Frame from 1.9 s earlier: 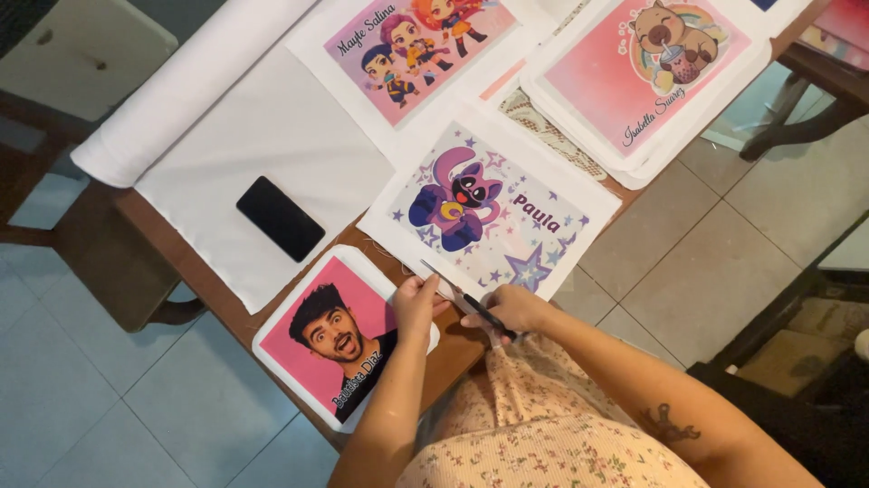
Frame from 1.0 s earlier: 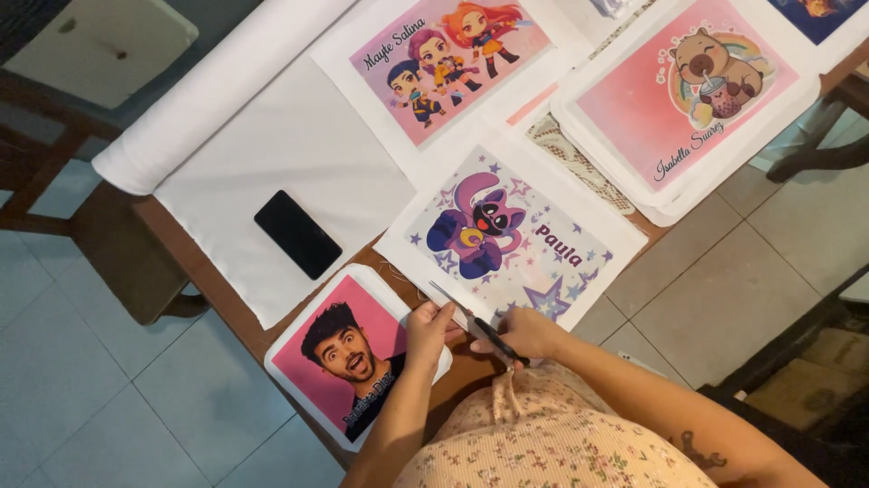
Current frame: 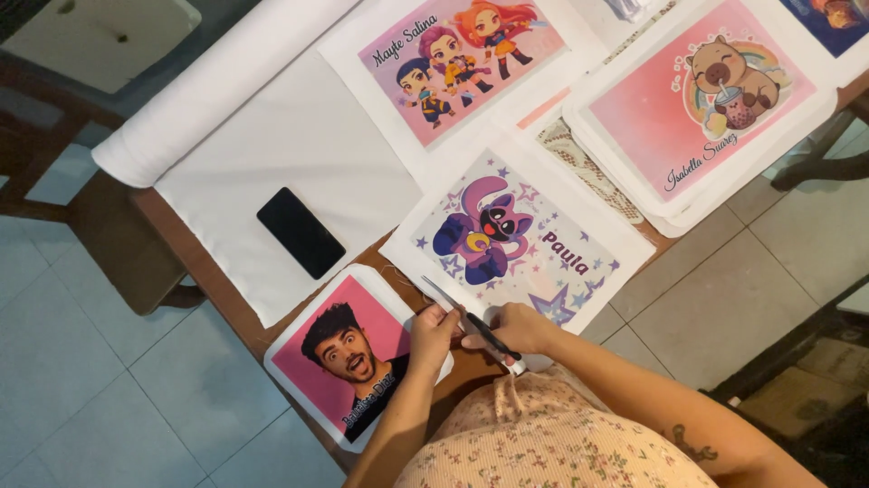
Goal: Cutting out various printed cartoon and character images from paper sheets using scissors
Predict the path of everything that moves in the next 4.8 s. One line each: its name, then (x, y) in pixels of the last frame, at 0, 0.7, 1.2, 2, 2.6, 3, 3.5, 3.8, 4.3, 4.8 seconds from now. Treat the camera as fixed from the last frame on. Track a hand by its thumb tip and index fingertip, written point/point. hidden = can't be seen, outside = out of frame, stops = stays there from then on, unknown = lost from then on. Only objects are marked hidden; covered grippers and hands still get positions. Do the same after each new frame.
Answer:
black-handled scissors: (466, 314) (458, 309) (452, 306) (442, 296) (437, 291) (429, 286) (423, 283) (418, 280) (409, 274) (404, 272)
white trimmed strip: (489, 350) (486, 344) (483, 342) (479, 340) (478, 338) (479, 338) (475, 336) stops
right hand: (481, 350)/(492, 357) (475, 340)/(485, 352) (469, 335)/(478, 348) (454, 329)/(463, 343) (451, 323)/(457, 332) (439, 318)/(451, 327) (435, 311)/(445, 319) (428, 310)/(441, 317) (420, 301)/(437, 309) (415, 296)/(432, 303)

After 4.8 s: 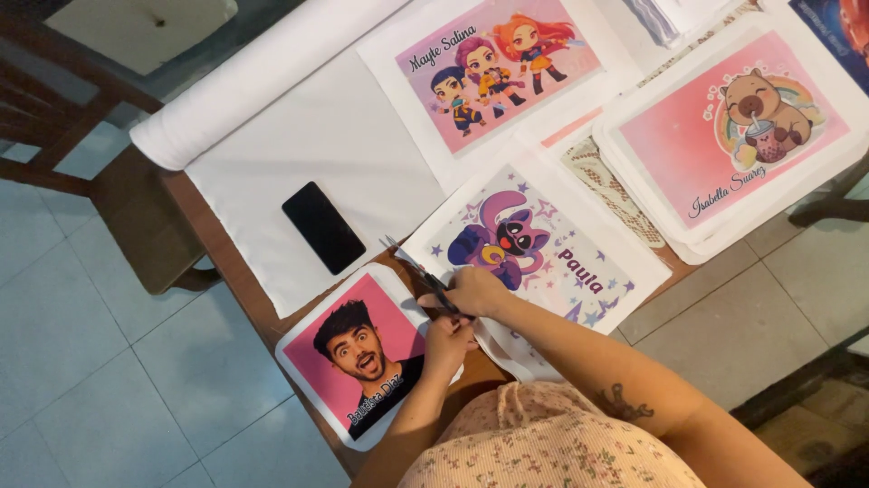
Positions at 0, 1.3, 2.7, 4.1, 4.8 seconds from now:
black-handled scissors: (424, 275) (695, 325) (671, 308) (537, 136) (671, 124)
"Paula" purple cat printed sheet: (534, 258) (534, 264) (540, 271) (604, 260) (543, 225)
left hand: (468, 325)/(468, 323) (273, 469)/(246, 469) (627, 254)/(636, 228) (510, 266)/(498, 267) (485, 267)/(479, 275)
right hand: (433, 300)/(448, 309) (661, 338)/(658, 354) (620, 331)/(632, 329) (575, 147)/(562, 126) (635, 168)/(646, 155)

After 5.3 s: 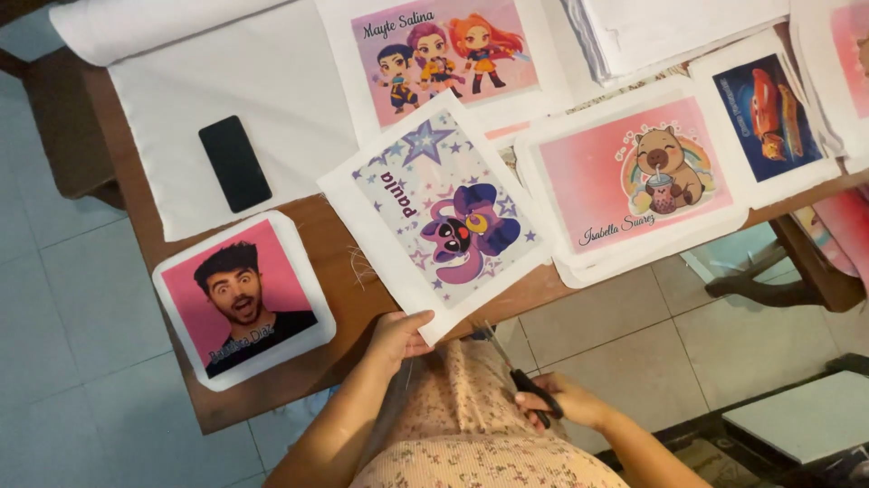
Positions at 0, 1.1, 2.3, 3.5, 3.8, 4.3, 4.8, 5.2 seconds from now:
black-handled scissors: (515, 371) (466, 364) (465, 363) (457, 351) (453, 348) stops
left hand: (432, 313)/(431, 316) (438, 327)/(434, 329) (441, 329)/(438, 331) (447, 336)/(439, 337) (445, 337)/(437, 338) (445, 342)/(439, 339) (427, 315)/(421, 319) (434, 317)/(429, 321)
right hand: (514, 399)/(524, 412) (460, 396)/(487, 406) (462, 395)/(486, 404) (448, 384)/(474, 394) (444, 382)/(469, 391) (433, 377)/(464, 387) stops

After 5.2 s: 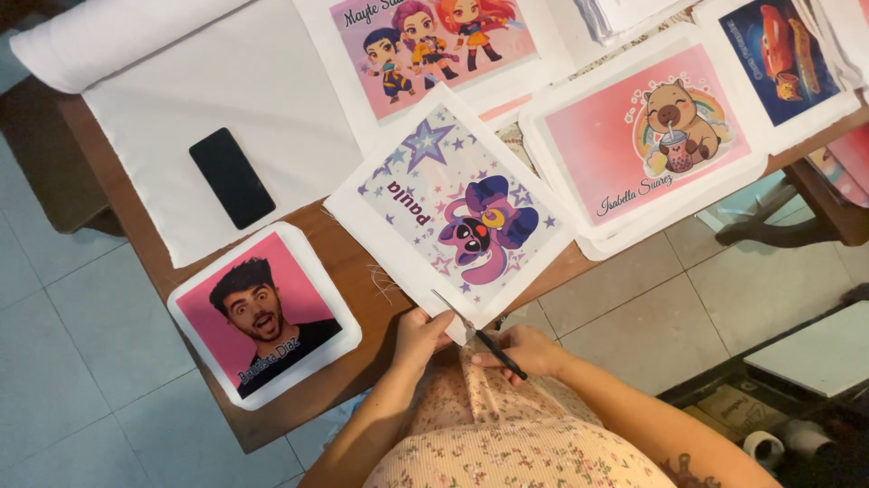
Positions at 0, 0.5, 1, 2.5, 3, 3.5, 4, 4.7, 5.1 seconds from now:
black-handled scissors: (477, 332) (475, 333) (468, 329) (457, 322) (448, 316) (444, 312) (435, 306) (436, 305) (427, 300)
left hand: (458, 308)/(452, 312) (458, 310)/(454, 315) (458, 317)/(453, 318) (442, 306)/(441, 310) (443, 310)/(443, 312) (443, 313)/(445, 312) (439, 315)/(443, 312) (406, 279)/(405, 284) (416, 284)/(414, 285)
right hand: (469, 365)/(498, 370) (470, 366)/(498, 372) (460, 363)/(488, 368) (453, 357)/(484, 360) (459, 347)/(475, 356) (444, 349)/(471, 354) (447, 337)/(461, 353) (433, 342)/(463, 345) (422, 337)/(454, 341)

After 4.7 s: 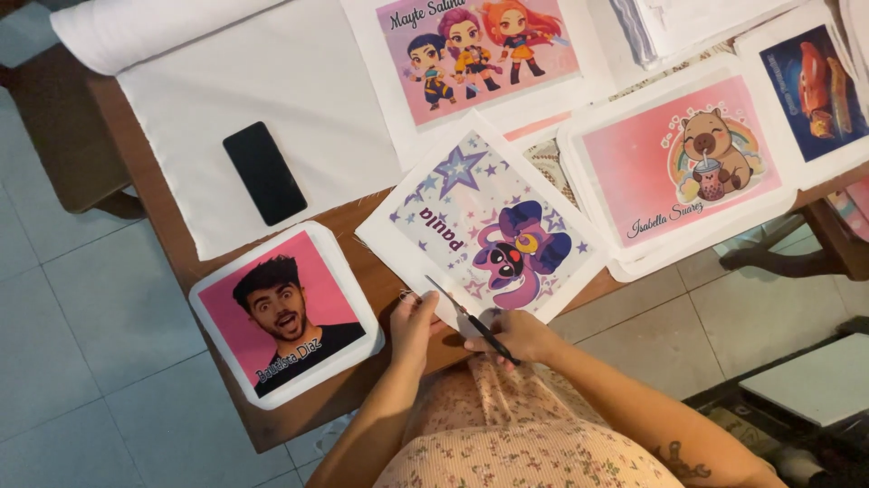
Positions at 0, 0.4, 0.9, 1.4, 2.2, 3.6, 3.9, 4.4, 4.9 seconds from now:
black-handled scissors: (468, 316) (460, 310) (456, 307) (451, 304) (445, 297) (422, 283) (418, 280) (413, 277) (407, 273)
left hand: (439, 288)/(433, 292) (447, 293)/(442, 294) (446, 294)/(443, 294) (444, 295)/(441, 294) (442, 298)/(443, 301) (437, 310)/(440, 298) stops
right hand: (464, 354)/(493, 358) (455, 348)/(484, 353) (451, 341)/(484, 349) (440, 337)/(479, 348) (456, 332)/(466, 337) (435, 318)/(446, 329) (429, 313)/(436, 329) (425, 311)/(436, 322) (419, 307)/(429, 313)

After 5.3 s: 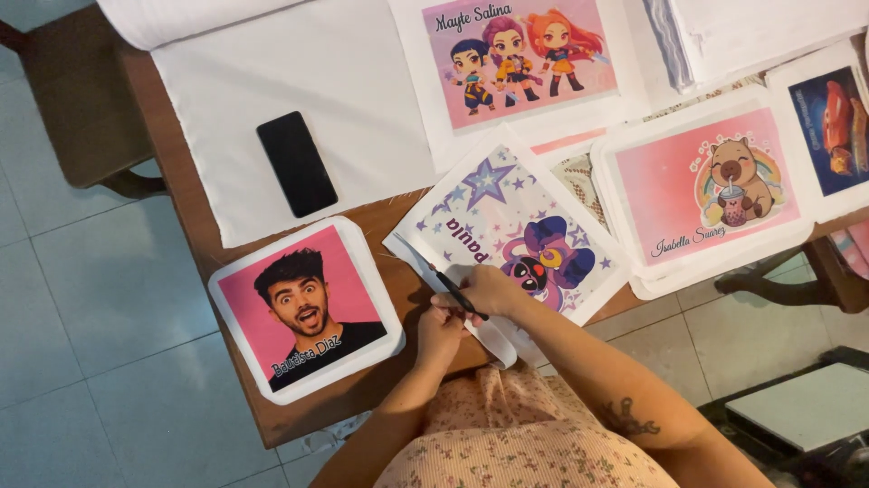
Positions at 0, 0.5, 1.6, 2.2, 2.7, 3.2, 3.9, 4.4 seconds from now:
black-handled scissors: (437, 272) (430, 268) (415, 259) (529, 280) (510, 280) (528, 257) (557, 279) (566, 299)
"Paula" purple cat printed sheet: (509, 244) (507, 246) (510, 245) (512, 249) (512, 249) (513, 267) (501, 267) (510, 272)
white trimmed strip: (492, 340) (489, 339) (485, 333) (333, 450) hidden hidden hidden hidden
left hand: (463, 309)/(469, 309) (466, 308)/(465, 313) (466, 307)/(464, 309) (346, 441)/(348, 429) unknown
right hand: (439, 307)/(461, 313) (429, 296)/(457, 303) (428, 285)/(442, 294) (519, 309)/(544, 317) (541, 292)/(534, 264) (552, 290)/(560, 260) (572, 315)/(583, 279) (566, 321)/(586, 299)

